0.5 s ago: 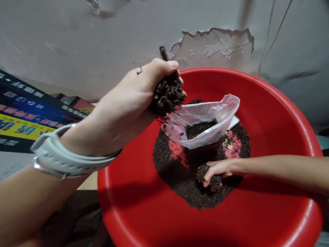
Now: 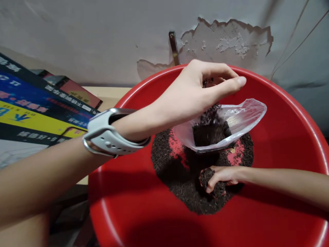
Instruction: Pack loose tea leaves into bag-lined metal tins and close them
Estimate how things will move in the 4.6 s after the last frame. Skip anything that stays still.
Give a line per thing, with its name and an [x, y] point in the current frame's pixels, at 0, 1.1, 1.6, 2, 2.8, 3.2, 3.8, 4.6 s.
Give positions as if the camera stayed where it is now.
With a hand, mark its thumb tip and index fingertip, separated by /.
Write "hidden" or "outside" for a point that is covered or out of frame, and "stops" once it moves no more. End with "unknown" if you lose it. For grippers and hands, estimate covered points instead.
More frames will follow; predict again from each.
clear plastic liner bag: [221, 127] [213, 135] stops
handful of dark tea leaves: [212, 181] [264, 82] [219, 108] hidden hidden hidden hidden hidden
left hand: [243, 81]/[242, 97] [182, 115]/[184, 117] [206, 153]/[208, 158] [210, 158]/[209, 148] unknown
right hand: [209, 193]/[206, 187] [238, 104]/[243, 105] [222, 121]/[215, 111] [208, 112]/[210, 102] unknown

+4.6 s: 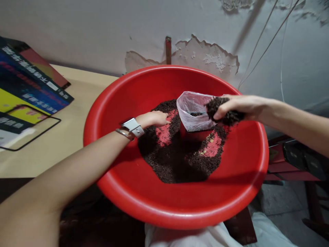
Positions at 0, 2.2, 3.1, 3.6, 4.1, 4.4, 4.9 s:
handful of dark tea leaves: hidden hidden hidden [180, 173] [205, 142] [215, 88] [208, 91]
left hand: [169, 122]/[167, 119] [162, 129]/[165, 125] [152, 116]/[150, 111] [153, 118]/[151, 114] [153, 120]/[152, 117] [153, 120]/[151, 116] [162, 123]/[163, 119]

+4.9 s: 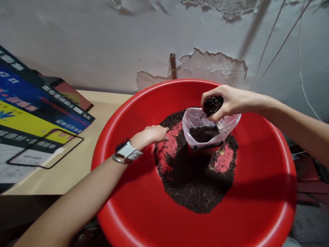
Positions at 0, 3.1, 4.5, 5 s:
clear plastic liner bag: [208, 128] [213, 132] [207, 133] [208, 137]
rectangular metal tin lid: [230, 136] [230, 136] [226, 132] [220, 129]
left hand: [169, 139]/[171, 133] [210, 139]/[212, 128] [207, 136]/[204, 116] [210, 133]/[207, 106]
right hand: [209, 119]/[205, 112] [209, 127]/[211, 134] [224, 120]/[223, 119] [219, 129]/[222, 125]

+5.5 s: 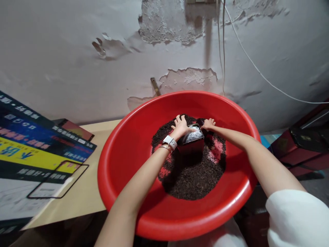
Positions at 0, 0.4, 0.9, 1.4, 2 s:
rectangular metal tin lid: [204, 127] [203, 109] [201, 105] [201, 108] [187, 134]
left hand: [195, 131]/[185, 116] [195, 130]/[185, 115] [172, 119]/[169, 115] [167, 117]/[165, 129] unknown
right hand: [200, 126]/[203, 123] [205, 112]/[203, 114] [204, 106]/[203, 105] [204, 108]/[202, 104] [185, 123]/[185, 121]

